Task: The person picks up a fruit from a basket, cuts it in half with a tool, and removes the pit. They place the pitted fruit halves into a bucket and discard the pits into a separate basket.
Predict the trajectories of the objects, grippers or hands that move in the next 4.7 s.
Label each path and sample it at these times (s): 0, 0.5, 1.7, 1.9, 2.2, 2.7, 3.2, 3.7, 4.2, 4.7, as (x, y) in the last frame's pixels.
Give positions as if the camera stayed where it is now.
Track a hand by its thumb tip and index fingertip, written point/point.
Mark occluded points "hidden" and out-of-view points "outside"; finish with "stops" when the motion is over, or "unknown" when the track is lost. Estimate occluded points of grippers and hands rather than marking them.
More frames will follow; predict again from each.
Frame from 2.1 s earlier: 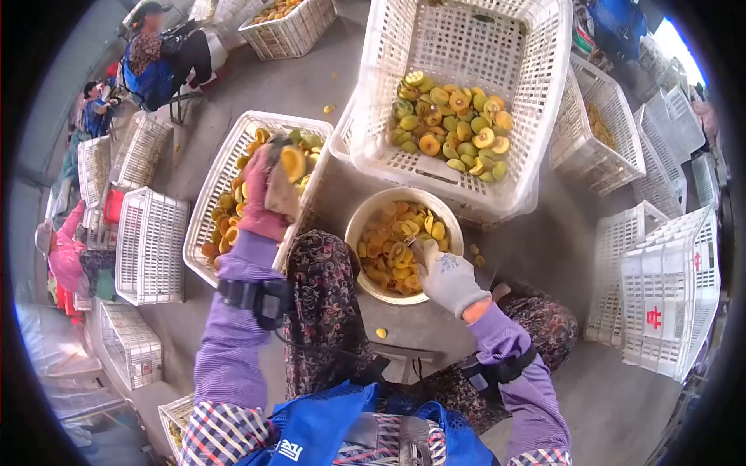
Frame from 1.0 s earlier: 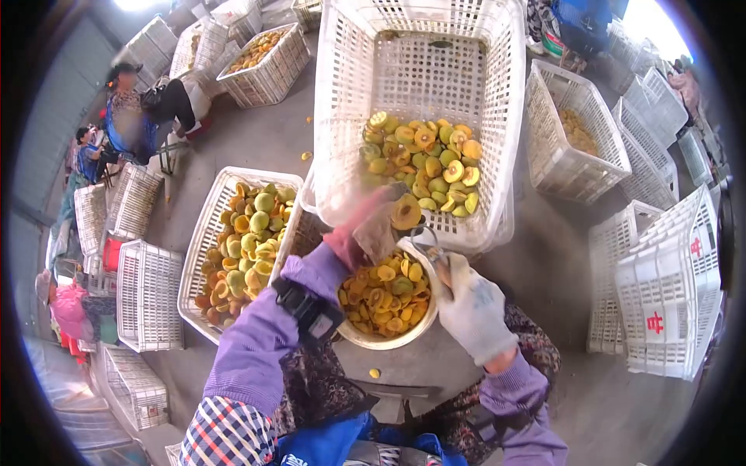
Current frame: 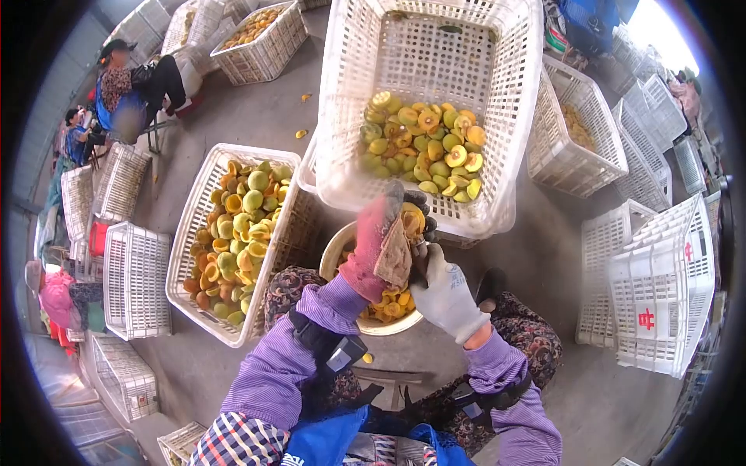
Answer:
metal loop pitting tool with wooden handle: (421, 249) (420, 255) (399, 264) (387, 285) (421, 280) (567, 266) (511, 237) (439, 248) (415, 247) (418, 249)
orange-yellow peach half: (410, 220) (412, 222) (367, 207) (264, 224) (280, 199) hidden hidden hidden hidden hidden
orange-yellow peach half: hidden hidden hidden hidden hidden (461, 156) (472, 172) (423, 226) (404, 220) (410, 220)
left hand: (401, 197)/(420, 202) (411, 198)/(423, 207) (371, 195)/(377, 185) (253, 200)/(258, 190) (301, 200)/(296, 177) (459, 160)/(453, 146) (470, 165)/(472, 158) (429, 243)/(438, 218) (392, 197)/(412, 201) (402, 199)/(413, 201)
right hand: (416, 272)/(425, 253) (419, 274)/(417, 248) (391, 290)/(396, 292) (391, 303)/(394, 288) (427, 299)/(439, 289) (535, 286)/(547, 261) (502, 258)/(513, 246) (436, 272)/(444, 248) (414, 276)/(421, 248) (412, 269)/(416, 248)

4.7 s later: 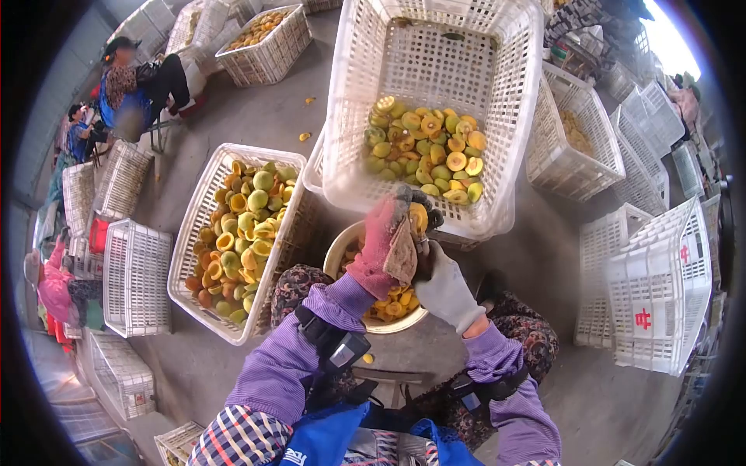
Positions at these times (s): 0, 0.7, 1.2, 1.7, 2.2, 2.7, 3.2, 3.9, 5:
metal loop pitting tool with wooden handle: (422, 247) (420, 255) (414, 258) (409, 263) (395, 274) (425, 292) (535, 251) (438, 245) (404, 264)
orange-yellow peach half: (416, 218) (414, 226) (409, 231) (408, 237) (298, 189) hidden hidden hidden hidden
yellow peach half: hidden hidden hidden hidden hidden hidden (463, 162) (429, 222) (403, 233)
left hand: (408, 198)/(419, 201) (403, 194)/(422, 208) (404, 201)/(422, 222) (404, 207)/(421, 223) (280, 179)/(293, 165) (408, 182)/(408, 170) (461, 165)/(458, 148) (432, 243)/(438, 212) (397, 198)/(416, 216)
right hand: (416, 267)/(420, 246) (412, 270)/(415, 275) (404, 281)/(412, 285) (403, 286)/(399, 285) (401, 297)/(408, 283) (436, 300)/(440, 295) (528, 273)/(540, 252) (438, 272)/(447, 251) (397, 287)/(405, 302)

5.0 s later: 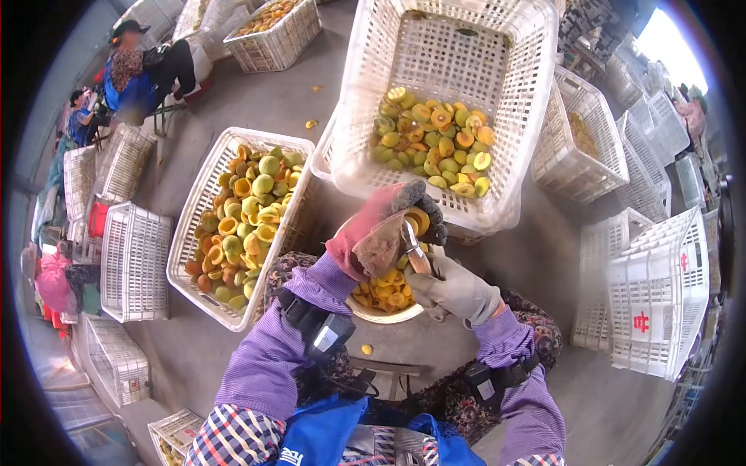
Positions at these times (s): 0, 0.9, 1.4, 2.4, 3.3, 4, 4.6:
metal loop pitting tool with wooden handle: (415, 252) (447, 279) (464, 228) (444, 244) (389, 267) (530, 231) (534, 240)
yellow peach half: hidden hidden (455, 196) (442, 218) hidden hidden hidden
left hand: (412, 184)/(430, 203) (427, 172)/(431, 161) (443, 186)/(455, 175) (437, 178)/(455, 195) (327, 167)/(339, 171) (469, 190)/(466, 176) (317, 197)/(319, 183)
right hand: (408, 274)/(415, 290) (460, 296)/(464, 285) (465, 250)/(473, 233) (440, 272)/(441, 262) (393, 283)/(397, 282) (522, 258)/(532, 244) (530, 268)/(542, 252)

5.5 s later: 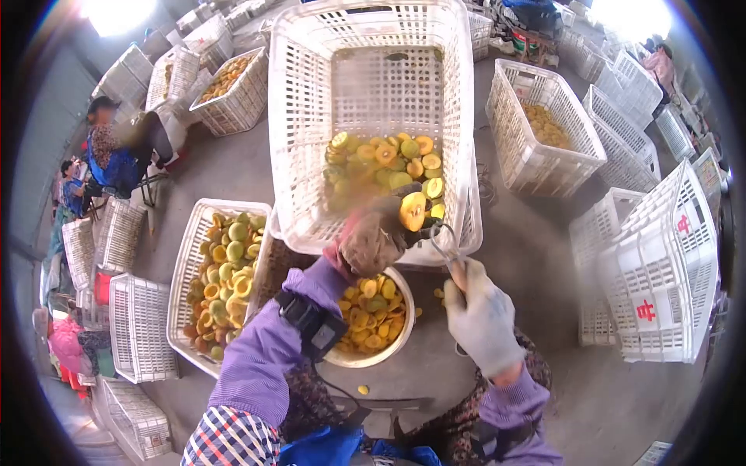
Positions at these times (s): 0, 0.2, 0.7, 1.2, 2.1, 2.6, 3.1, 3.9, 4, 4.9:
metal loop pitting tool with wooden handle: (452, 259) (416, 265) (382, 273) (353, 280) (379, 329) (422, 307) (386, 279) (376, 286) (375, 281) (371, 285)
orange-yellow peach half: (413, 211) (391, 246) (354, 250) (332, 257) hidden hidden hidden hidden hidden hidden
yellow-green peach half: hidden hidden hidden hidden hidden hidden (348, 249) (354, 270) (357, 264) (363, 260)
left hand: (421, 233)/(426, 194) (408, 265)/(404, 222) (362, 263)/(363, 233) (330, 255)/(347, 238) (277, 240)/(276, 220) (414, 189)/(409, 182) (350, 254)/(362, 224) (358, 241)/(373, 256) (362, 248)/(374, 249) (351, 228)/(362, 229)
right hand: (453, 284)/(462, 266) (415, 289)/(427, 270) (385, 296)/(393, 276) (350, 309)/(357, 317) (388, 339)/(392, 330) (434, 324)/(441, 317) (393, 300)/(396, 282) (384, 309)/(386, 293) (383, 306)/(389, 291) (372, 309)/(376, 285)

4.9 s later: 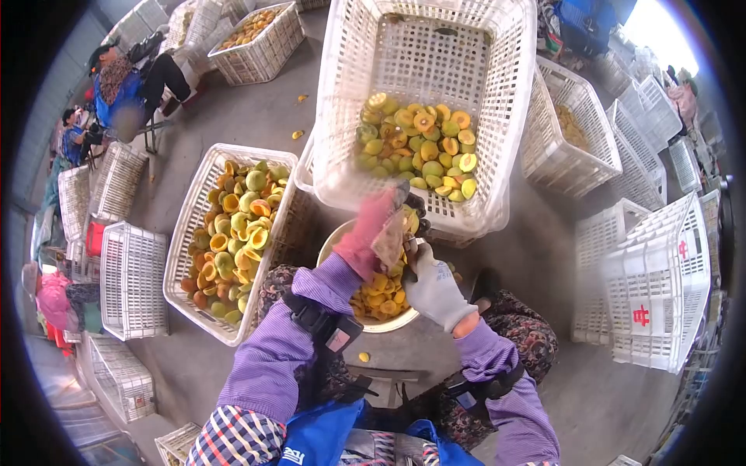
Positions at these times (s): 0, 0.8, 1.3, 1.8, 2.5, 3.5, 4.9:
metal loop pitting tool with wooden handle: (410, 247) (407, 247) (385, 271) (400, 291) (441, 248) (416, 238) (403, 230)
yellow-green peach half: (409, 220) (404, 217) (280, 193) hidden hidden hidden hidden
green peach half: hidden hidden hidden hidden (410, 155) (399, 217) (394, 206)
left hand: (402, 186)/(412, 189) (383, 188)/(405, 189) (263, 163)/(275, 164) (394, 145)/(391, 133) (403, 148)/(413, 138) (404, 235)/(402, 198) (394, 203)/(392, 190)
right hand: (409, 272)/(416, 247) (399, 279)/(398, 274) (388, 290)/(398, 279) (405, 301)/(410, 296) (454, 271)/(453, 255) (415, 264)/(422, 243) (399, 257)/(403, 226)

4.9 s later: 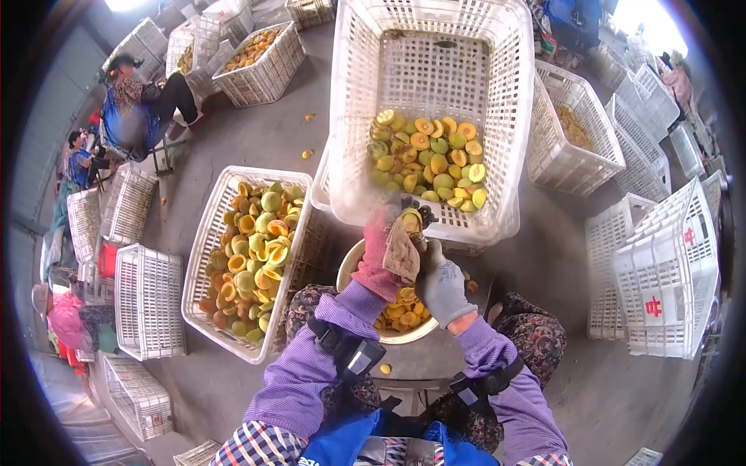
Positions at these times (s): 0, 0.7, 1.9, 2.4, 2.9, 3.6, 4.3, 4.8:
metal loop pitting tool with wooden handle: (421, 243) (421, 256) (416, 267) (415, 283) (417, 298) (400, 290) (396, 287) (404, 287)
green peach half: (410, 220) (411, 229) (423, 239) hidden hidden hidden hidden hidden
peach pit with yellow flesh: hidden hidden hidden hidden (401, 285) (387, 279) (381, 277) (387, 272)
left hand: (410, 218)/(408, 206) (398, 204)/(417, 207) (407, 215)/(422, 212) (349, 179)/(356, 175) (273, 267)/(264, 248) (274, 239)/(266, 216) (249, 240)/(242, 223) (242, 311)/(232, 295)
right hand: (418, 269)/(420, 239) (421, 280)/(422, 262) (411, 298)/(409, 297) (420, 303)/(421, 290) (422, 310)/(430, 297) (406, 305)/(411, 290) (403, 303)/(404, 287) (410, 302)/(409, 285)

